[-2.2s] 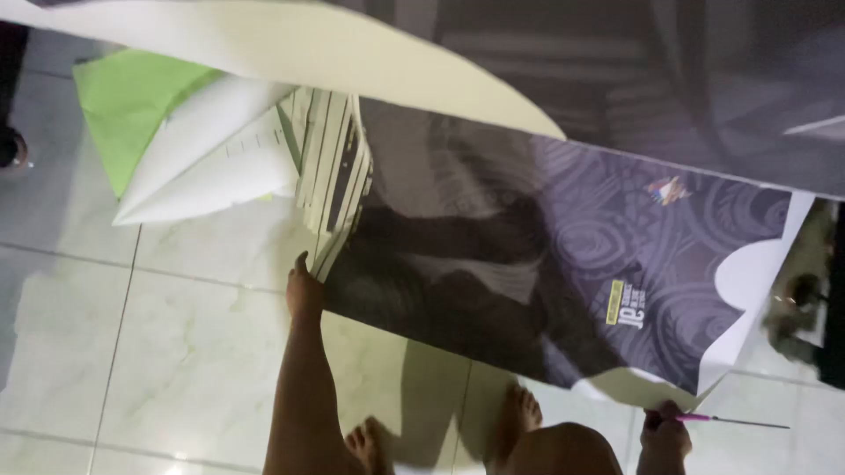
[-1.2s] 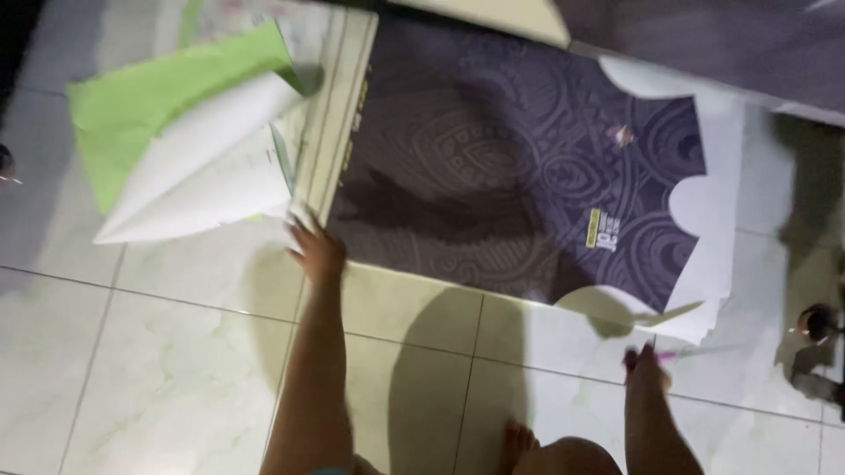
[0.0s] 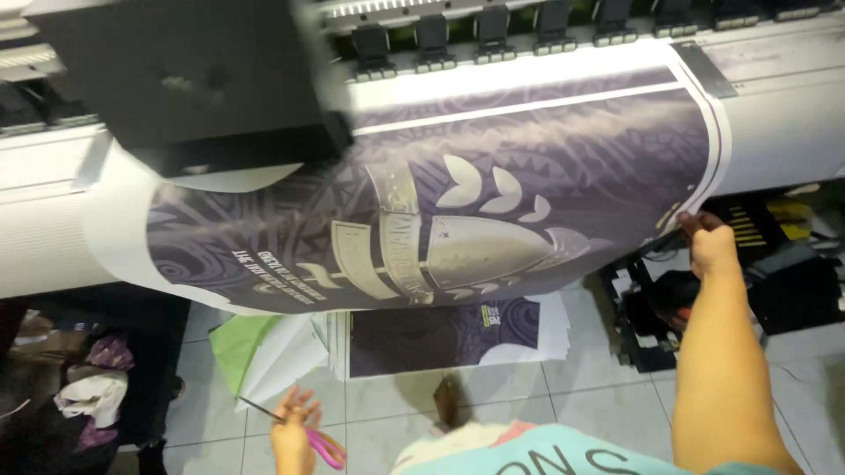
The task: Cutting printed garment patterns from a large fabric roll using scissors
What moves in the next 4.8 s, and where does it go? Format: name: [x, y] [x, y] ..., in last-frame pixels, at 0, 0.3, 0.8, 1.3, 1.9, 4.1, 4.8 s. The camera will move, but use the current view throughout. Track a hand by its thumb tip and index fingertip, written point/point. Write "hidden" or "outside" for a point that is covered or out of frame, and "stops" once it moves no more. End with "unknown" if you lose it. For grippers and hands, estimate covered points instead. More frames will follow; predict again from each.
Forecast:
pink-handled scissors: [298, 429] [225, 401] [169, 336] [157, 331] [174, 340] hidden hidden
long purple printed roll paper: [422, 205] [426, 228] [423, 226] [427, 233] [413, 238] [400, 229] [397, 232]
left hand: [303, 406]/[296, 385] [219, 386]/[204, 366] [156, 325]/[142, 308] [146, 324]/[133, 314] [149, 323]/[143, 320] unknown
right hand: [682, 212]/[684, 211] [682, 219]/[682, 219] [671, 225]/[677, 221] [682, 225]/[691, 220] [673, 228]/[676, 229] [684, 217]/[685, 221] [679, 215]/[680, 218]

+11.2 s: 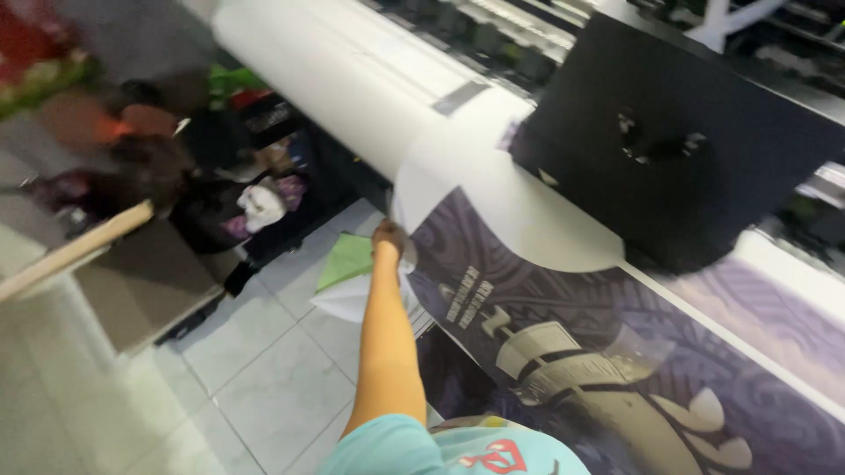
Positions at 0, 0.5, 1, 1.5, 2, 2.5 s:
pink-handled scissors: [388, 227] [384, 243] [382, 244] [378, 225] stops
long purple printed roll paper: [621, 330] [618, 345] [642, 346] [649, 355] [643, 346] [638, 344]
left hand: [394, 227]/[398, 225] [391, 217]/[397, 216] [394, 220]/[394, 217] [388, 203]/[388, 197] stops

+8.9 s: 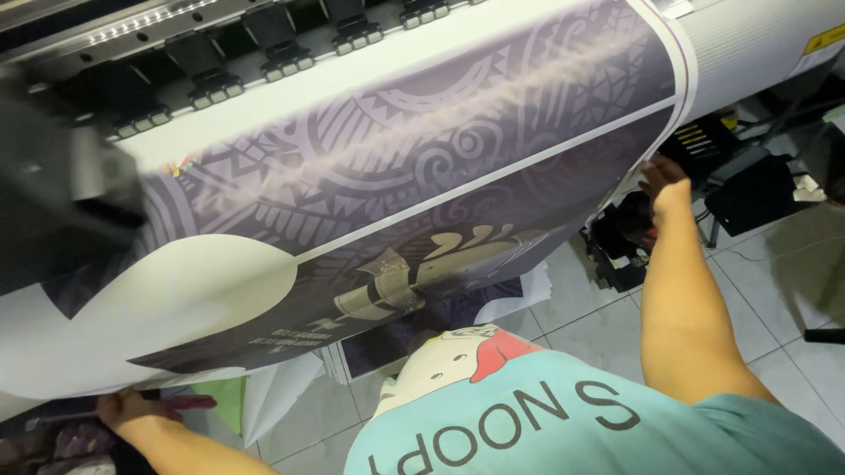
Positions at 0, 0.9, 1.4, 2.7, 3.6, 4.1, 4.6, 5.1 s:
pink-handled scissors: [148, 406] [136, 405] [143, 395] [147, 390] [154, 385] [153, 387] [161, 391] [150, 396]
left hand: [109, 382]/[112, 373] [109, 379]/[91, 375] [104, 369]/[91, 367] [118, 371]/[108, 368] [124, 370]/[119, 369] stops
right hand: [648, 160]/[651, 157] [660, 136]/[663, 141] [657, 132]/[658, 133] [654, 137]/[658, 129] [652, 137]/[651, 136] [649, 138]/[646, 132] [648, 143]/[652, 142] [653, 145]/[651, 145]

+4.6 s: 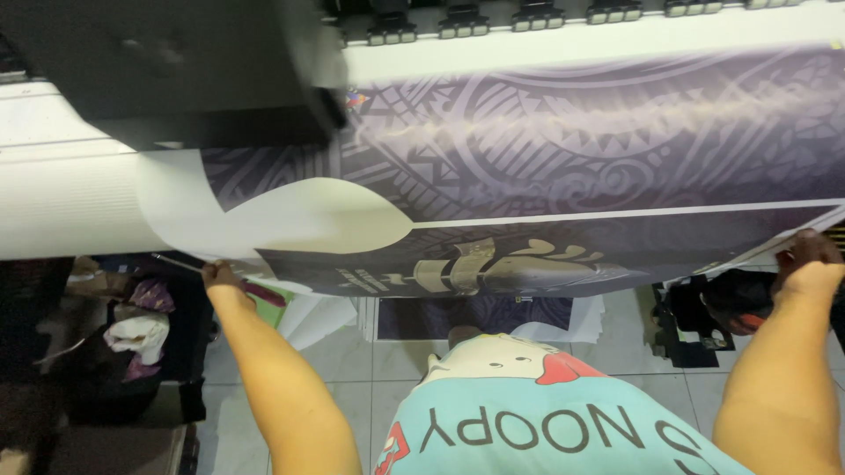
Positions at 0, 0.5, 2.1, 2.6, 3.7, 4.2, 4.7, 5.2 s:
pink-handled scissors: [238, 282] [229, 283] [242, 287] [243, 288] [245, 288] [247, 288] [233, 284] [219, 280]
left hand: [218, 258]/[214, 255] [217, 255]/[213, 256] [224, 260]/[222, 259] [225, 262]/[225, 262] [228, 266]/[227, 265] [229, 264]/[228, 264] [222, 265]/[211, 253] [208, 258]/[204, 255]
right hand: [805, 230]/[810, 231] [813, 234]/[809, 234] [796, 239]/[797, 241] [796, 239]/[794, 238] [790, 239]/[787, 241] [790, 237]/[789, 240] [802, 240]/[805, 238] [816, 223]/[821, 229]

